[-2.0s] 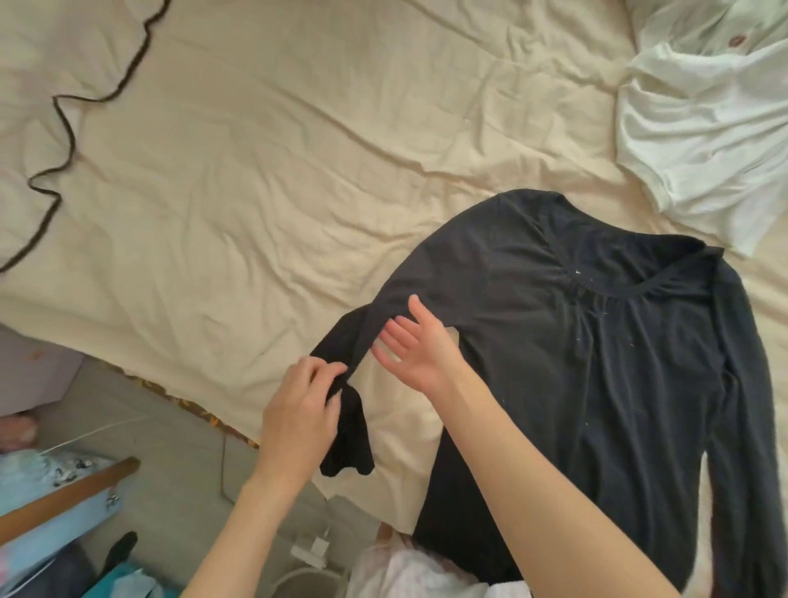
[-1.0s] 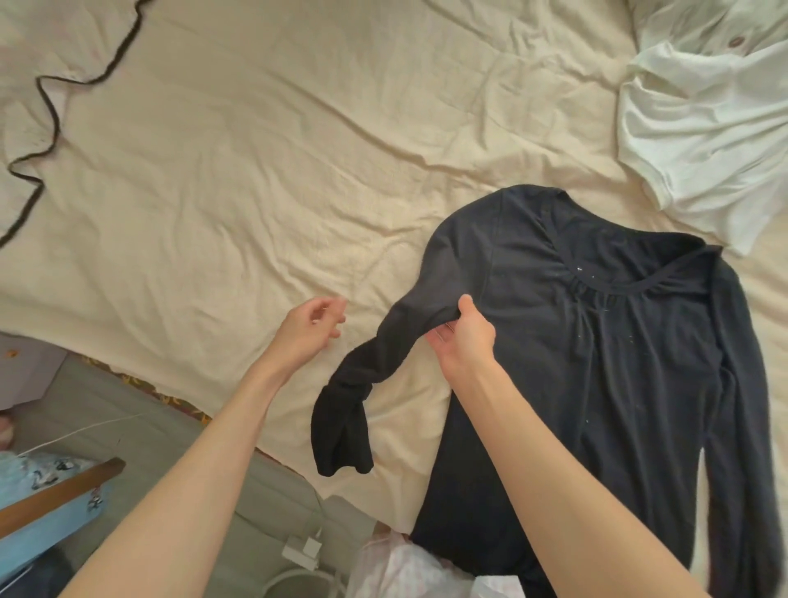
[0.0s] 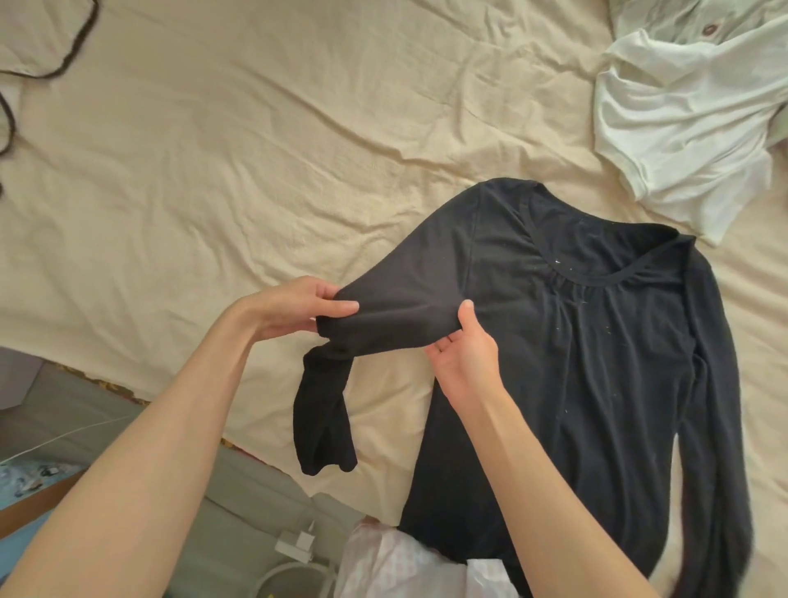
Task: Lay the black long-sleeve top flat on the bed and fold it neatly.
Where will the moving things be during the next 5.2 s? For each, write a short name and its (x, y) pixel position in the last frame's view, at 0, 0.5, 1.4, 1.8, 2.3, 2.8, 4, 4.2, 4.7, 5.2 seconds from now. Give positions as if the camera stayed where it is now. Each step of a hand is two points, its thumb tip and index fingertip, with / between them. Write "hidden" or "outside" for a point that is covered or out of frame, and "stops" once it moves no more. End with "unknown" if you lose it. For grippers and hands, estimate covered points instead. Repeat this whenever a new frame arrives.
black long-sleeve top: (560, 385) (552, 386) (549, 437) (505, 447) (546, 421) (560, 427) (614, 443) (626, 447) (620, 445) (600, 436)
left hand: (358, 305)/(365, 322) (330, 279)/(334, 283) (99, 360)/(69, 372) (82, 346)/(79, 348) (291, 447)/(295, 406) (575, 503)/(575, 458) outside/(774, 505) outside/(779, 541) outside outside
right hand: (458, 302)/(437, 303) (384, 292)/(372, 293) (315, 352)/(293, 352) (272, 386)/(260, 384) (376, 415)/(373, 405) (747, 487)/(731, 476) outside outside outside outside

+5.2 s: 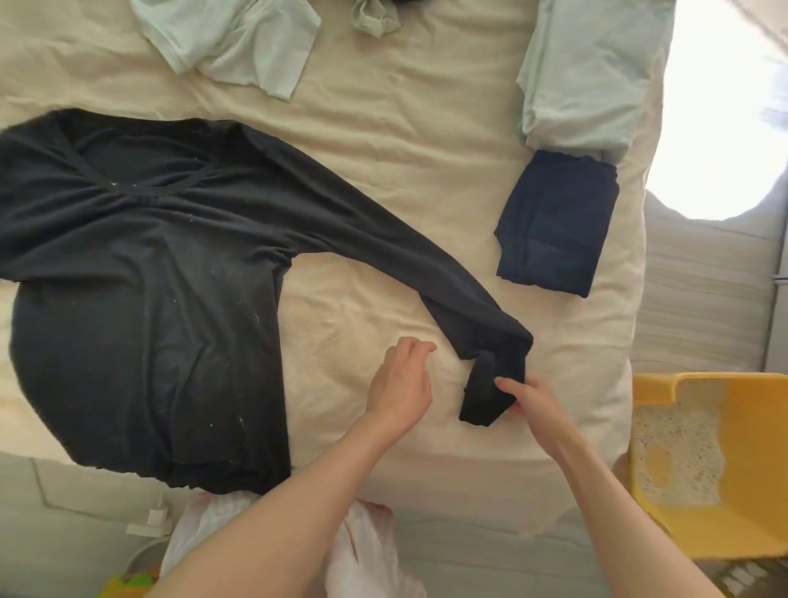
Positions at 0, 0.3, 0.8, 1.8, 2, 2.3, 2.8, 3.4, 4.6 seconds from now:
black long-sleeve top: (150, 308) (148, 306) (158, 308) (167, 314) (167, 314) (166, 316) (145, 341) (99, 389) (117, 359)
left hand: (419, 364)/(433, 337) (426, 364)/(462, 325) (437, 361)/(455, 347) (79, 478)/(80, 464) (74, 488)/(77, 470) (88, 460)/(90, 449) outside outside outside
right hand: (496, 383)/(493, 381) (561, 363)/(569, 367) (590, 380)/(594, 376) (296, 446)/(288, 450) (281, 478)/(290, 481) (280, 478)/(283, 491) (321, 517)/(322, 505) (271, 568)/(274, 561) (179, 495)/(219, 458)

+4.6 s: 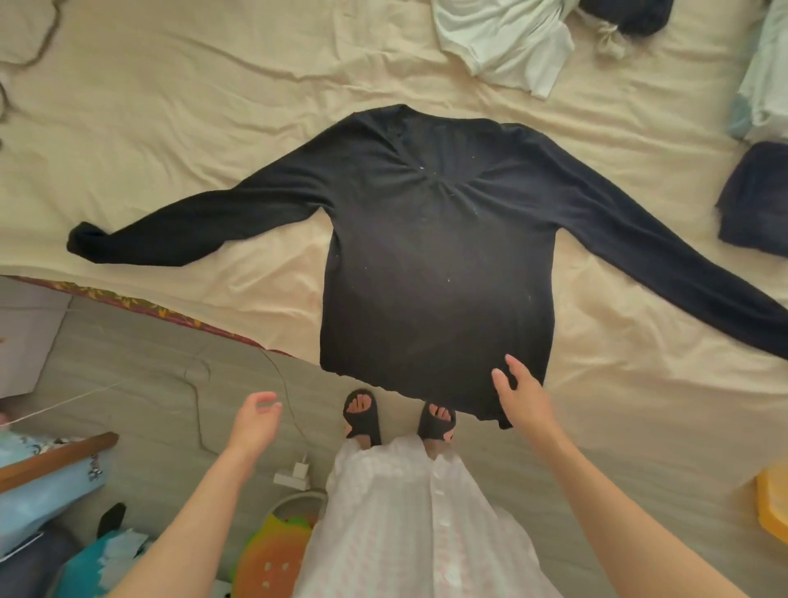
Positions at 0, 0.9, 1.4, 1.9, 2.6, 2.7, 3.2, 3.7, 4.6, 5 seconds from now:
black long-sleeve top: (440, 265) (351, 199) (350, 202) (330, 197) (311, 170) (369, 199) (440, 252) (445, 256) (436, 244) (413, 230)
left hand: (275, 406)/(274, 398) (118, 240)/(86, 246) (65, 215)/(48, 185) (114, 236)/(113, 242) (111, 124)/(100, 117) (215, 124)/(216, 110) (517, 325)/(531, 303) (543, 359)/(549, 347) (345, 228)/(344, 218) (318, 234)/(317, 230)
right hand: (495, 370)/(507, 353) (219, 258)/(219, 230) (197, 236)/(205, 216) (152, 214)/(157, 210) (260, 195)/(270, 204) (335, 177)/(325, 195) (531, 284)/(525, 286) (581, 334)/(574, 331) (358, 146)/(370, 140) (355, 129)/(353, 134)

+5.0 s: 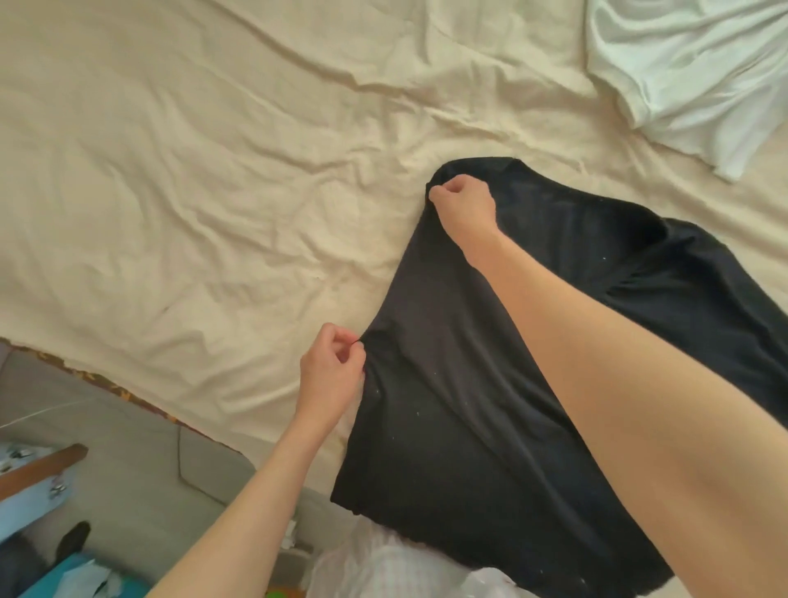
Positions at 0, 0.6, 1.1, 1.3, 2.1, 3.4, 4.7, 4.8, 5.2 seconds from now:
black long-sleeve top: (505, 382) (514, 378) (526, 393) (526, 393) (646, 465) (565, 428) (521, 406) (521, 406) (512, 393)
left hand: (356, 341)/(356, 341) (378, 321)/(386, 287) (451, 391)/(441, 347) (557, 438)/(553, 387) outside (555, 556)/(573, 481) (310, 531)/(292, 496) (312, 513)/(297, 480) (359, 473)/(345, 451)
right hand: (438, 194)/(435, 203) (452, 188)/(445, 176) (603, 405)/(597, 370) (748, 475)/(740, 448) outside (755, 448)/(700, 436) (617, 500)/(608, 485) (624, 527)/(613, 514) (622, 588)/(636, 585)

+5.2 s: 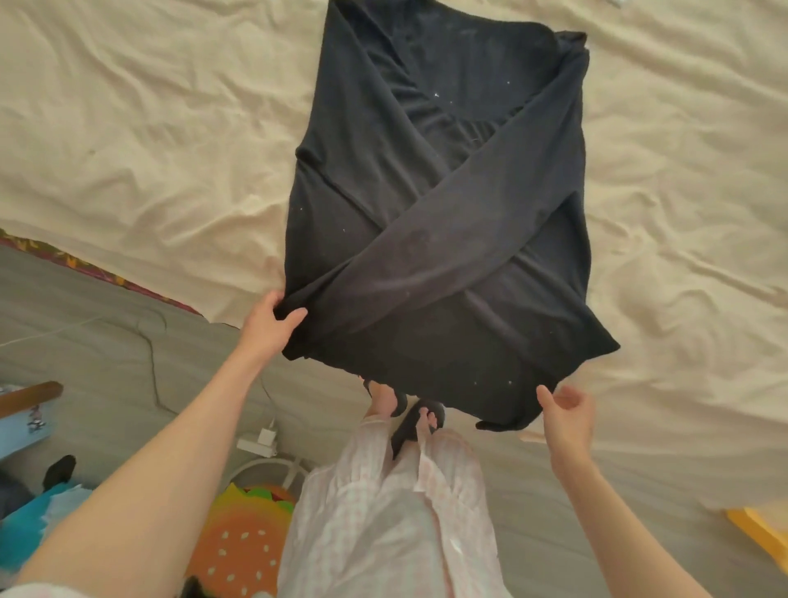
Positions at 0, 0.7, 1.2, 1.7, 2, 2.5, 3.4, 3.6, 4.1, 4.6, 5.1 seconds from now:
black long-sleeve top: (437, 222) (436, 248) (437, 259) (451, 277) (468, 175) (452, 167) (452, 167) (452, 167) (452, 159) (477, 137) (543, 165)
left hand: (303, 308)/(291, 297) (253, 361)/(251, 354) (262, 388)/(267, 383) (232, 301)/(236, 284) (279, 68)/(282, 54) (318, 133)/(300, 115) outside (323, 26)/(307, 30) (320, 198)/(315, 202) (381, 92)/(370, 112) (518, 258)/(541, 224)
right hand: (543, 386)/(558, 389) (560, 441)/(546, 448) (546, 475)/(533, 468) (671, 415)/(657, 418) (744, 165)/(737, 163) (620, 166)/(621, 169) (642, 56)/(638, 63) (641, 111)/(637, 120) (588, 237)/(587, 259) (593, 260)/(584, 257) (628, 248)/(622, 261)

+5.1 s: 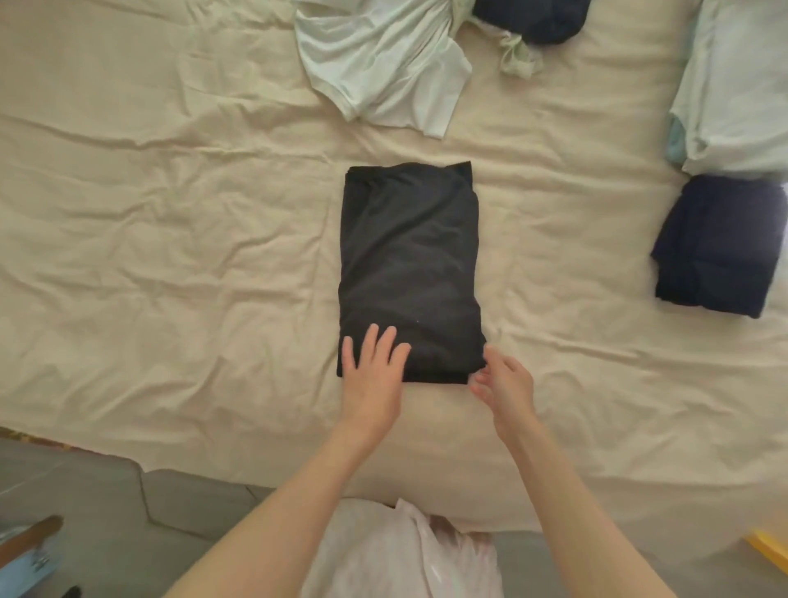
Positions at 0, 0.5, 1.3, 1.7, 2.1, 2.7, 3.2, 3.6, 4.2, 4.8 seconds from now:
black long-sleeve top: (410, 274) (407, 281) (408, 319) (408, 275) (409, 276) (428, 348) (531, 520) outside outside outside
left hand: (386, 375)/(402, 339) (334, 391)/(352, 378) (347, 361)/(350, 370) (339, 266)/(323, 268) (359, 276)/(349, 267) (355, 358)/(357, 334) (462, 555)/(475, 521) outside outside outside
right hand: (482, 347)/(480, 359) (472, 381)/(475, 378) (472, 365)/(473, 366) (493, 254)/(499, 267) (457, 271)/(458, 276) (492, 346)/(493, 335) outside/(626, 548) outside outside outside

